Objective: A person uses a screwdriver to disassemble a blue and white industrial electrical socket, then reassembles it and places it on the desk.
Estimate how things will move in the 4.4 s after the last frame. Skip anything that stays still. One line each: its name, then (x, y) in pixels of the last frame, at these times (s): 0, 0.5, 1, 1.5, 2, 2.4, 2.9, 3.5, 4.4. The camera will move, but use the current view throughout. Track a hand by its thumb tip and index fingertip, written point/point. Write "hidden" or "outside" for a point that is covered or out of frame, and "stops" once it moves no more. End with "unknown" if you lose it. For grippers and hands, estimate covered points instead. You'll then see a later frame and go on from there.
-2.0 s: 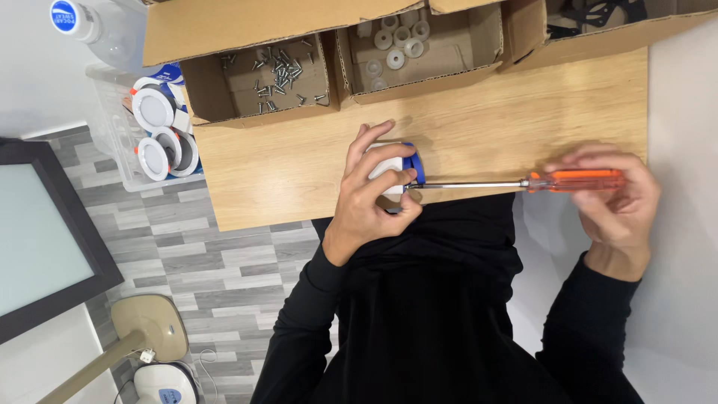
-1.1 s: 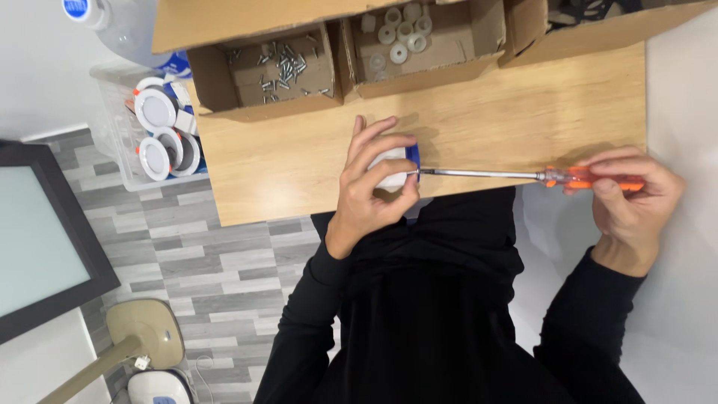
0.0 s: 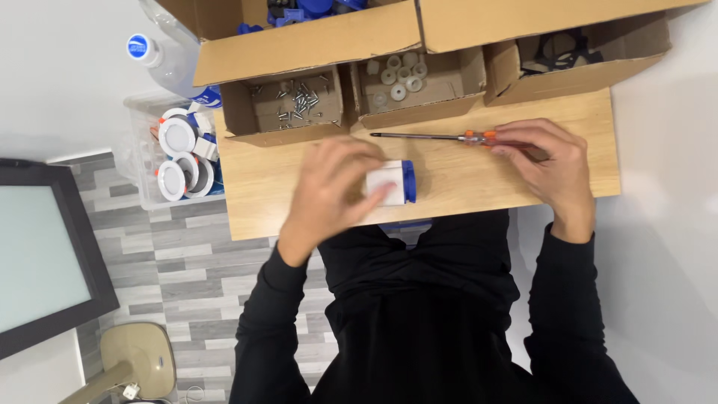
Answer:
blue socket with hinged lid: (408, 182) (409, 185) (397, 189) (396, 189) (389, 193) (393, 233) (415, 245) (407, 242) (348, 230)
white socket housing: (385, 183) (393, 189) (395, 198) (397, 196) (401, 191) stops
black rubber gasket: hidden hidden hidden hidden hidden (388, 233) (412, 246) (407, 237) (583, 150)
left hand: (396, 187)/(384, 168) (422, 208)/(417, 160) (412, 211)/(402, 165) (409, 206)/(408, 173) (414, 216)/(393, 175) (395, 273)/(377, 217) (416, 284)/(403, 232) (411, 277)/(401, 229) (341, 257)/(334, 211)
right hand: (490, 147)/(494, 136) (493, 145)/(495, 138) (490, 146)/(494, 139) (489, 146)/(494, 138) (486, 149)/(497, 134) (460, 209)/(463, 203) (435, 225)/(427, 213) (425, 226)/(422, 223) (605, 151)/(604, 152)

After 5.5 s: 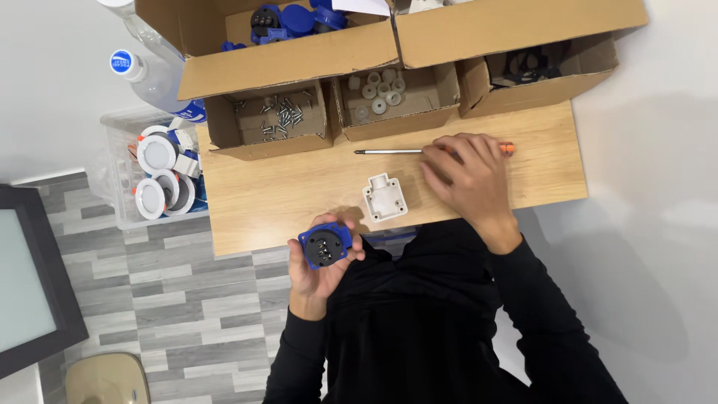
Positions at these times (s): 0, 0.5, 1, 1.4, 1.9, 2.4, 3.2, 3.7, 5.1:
orange-handled screwdriver: (440, 150) (476, 180) (456, 230) (406, 276) (416, 245) (417, 242) (420, 238) (420, 241) (407, 243)
blue socket with hinged lid: (325, 245) (336, 242) (319, 216) (326, 177) (363, 172) (371, 173) (369, 174) (365, 173) (358, 185)
left hand: (289, 243)/(333, 219) (301, 229)/(347, 217) (288, 208)/(332, 191) (292, 161)/(343, 160) (323, 152)/(369, 142) (335, 160)/(374, 140) (342, 162)/(372, 142) (345, 165)/(367, 142) (328, 180)/(353, 155)
right hand: (423, 158)/(423, 152) (476, 182)/(467, 183) (462, 244)/(460, 216) (413, 301)/(402, 254) (415, 266)/(416, 227) (415, 258)/(414, 224) (426, 251)/(414, 223) (430, 248)/(414, 220) (419, 252)/(401, 228)

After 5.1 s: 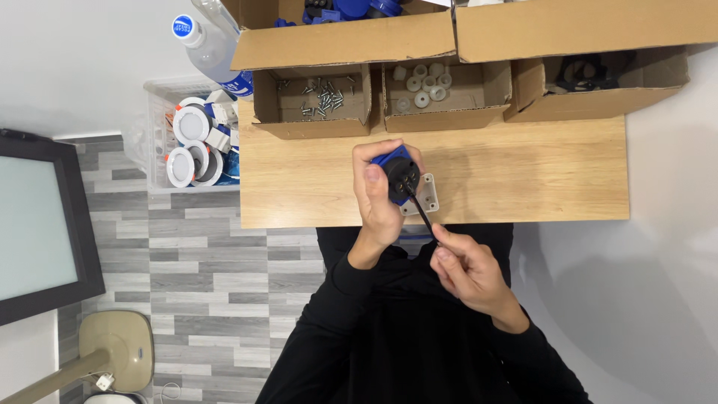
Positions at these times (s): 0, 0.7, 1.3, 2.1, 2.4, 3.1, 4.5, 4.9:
orange-handled screwdriver: (435, 240) (435, 238) (431, 226) (428, 221) (443, 223) (499, 161) (488, 141) (488, 141)
blue socket with hinged lid: (397, 175) (396, 172) (390, 169) (385, 168) (396, 163) (46, 293) outside outside
left hand: (369, 166)/(396, 144) (366, 164)/(394, 140) (363, 163)/(388, 137) (356, 164)/(379, 138) (364, 166)/(388, 135) unknown
right hand: (444, 251)/(430, 224) (441, 249)/(429, 224) (439, 240)/(427, 216) (439, 234)/(422, 218) (458, 238)/(443, 215) (505, 166)/(480, 155) outside (437, 15)/outside

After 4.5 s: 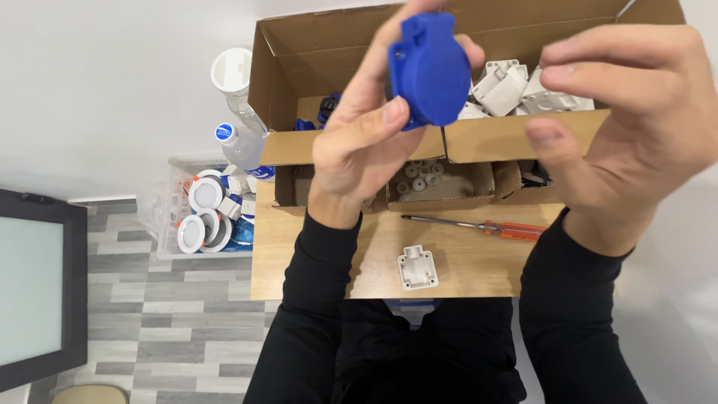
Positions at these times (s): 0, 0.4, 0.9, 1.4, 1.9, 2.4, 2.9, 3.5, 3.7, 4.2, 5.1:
blue socket with hinged lid: (431, 72) (457, 112) (455, 128) (441, 130) (433, 126) (436, 125) (445, 118) (424, 142) (424, 142) (424, 142) (434, 136)
left hand: (404, 109)/(432, 6) (428, 111)/(489, 32) (411, 97)/(476, 51) (415, 89)/(490, 70) (397, 82)/(472, 64) (415, 108)/(471, 45) (430, 109)/(469, 35) (382, 102)/(475, 88) (389, 108)/(475, 86) (380, 119)/(461, 72) (408, 130)/(467, 58)
right hand: (538, 105)/(559, 74) (437, 148)/(499, 78) (444, 147)/(469, 98) (566, 99)/(491, 85) (426, 186)/(454, 92) (421, 134)/(457, 92) (414, 150)/(463, 89) (494, 200)/(464, 115) (554, 130)/(477, 113) (399, 189)/(446, 117) (414, 161)/(462, 106)

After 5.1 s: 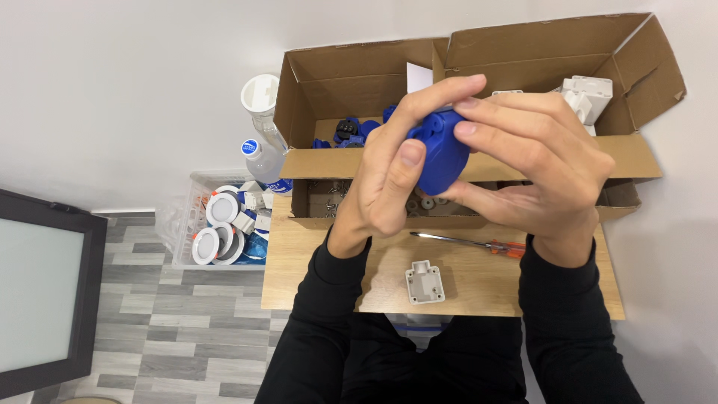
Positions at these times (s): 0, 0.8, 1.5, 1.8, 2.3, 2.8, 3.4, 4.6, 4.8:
blue socket with hinged lid: (440, 151) (438, 155) (446, 158) (446, 157) (440, 152) (450, 170) (441, 136) (459, 131) (464, 125)
left hand: (417, 144)/(468, 86) (421, 147)/(469, 89) (424, 134)/(489, 106) (418, 127)/(490, 96) (412, 138)/(469, 76) (435, 152)/(505, 114) (431, 146)/(457, 59) (462, 164)/(450, 110) (473, 176)/(441, 81)
right hand: (422, 175)/(464, 127) (422, 175)/(463, 132) (551, 180)/(497, 133) (539, 190)/(488, 132) (428, 183)/(467, 135) (575, 166)/(508, 140) (436, 176)/(462, 119) (504, 158)/(508, 80) (479, 143)/(507, 99)

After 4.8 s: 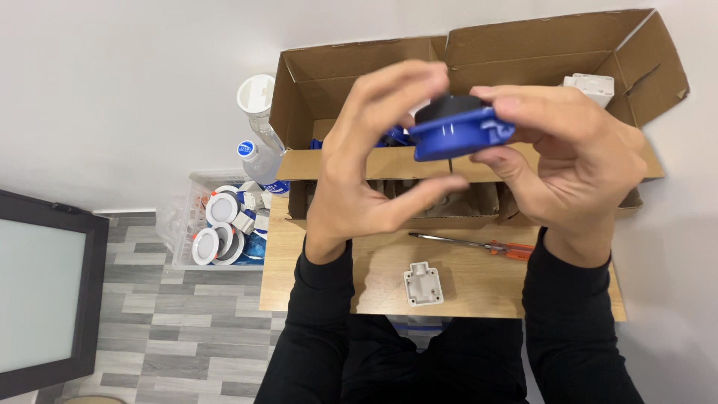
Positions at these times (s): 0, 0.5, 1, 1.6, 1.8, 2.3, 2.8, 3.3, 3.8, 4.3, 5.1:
blue socket with hinged lid: (460, 128) (455, 129) (443, 143) (442, 141) (446, 137) (435, 131) (343, 90) (330, 104) (331, 110) (334, 124) (334, 124)
white socket housing: (423, 285) (423, 285) (423, 285) (423, 285) (423, 285) (423, 285) (423, 285) (442, 248) (467, 202) (474, 156) (484, 153)
left hand: (469, 180)/(434, 83) (452, 160)/(450, 128) (444, 183)/(435, 107) (444, 178)/(430, 98) (452, 172)/(431, 111) (439, 165)/(436, 91) (358, 107)/(351, 61) (335, 123)/(325, 84) (407, 108)/(402, 69) (492, 207)/(483, 78) (460, 195)/(465, 78)
right hand: (476, 145)/(503, 101) (515, 155)/(502, 74) (466, 153)/(484, 146) (473, 157)/(482, 143) (513, 181)/(500, 93) (459, 155)/(472, 126) (413, 293)/(397, 240) (421, 291)/(408, 281) (470, 239)/(452, 185) (463, 208)/(504, 143) (462, 205)/(512, 119)

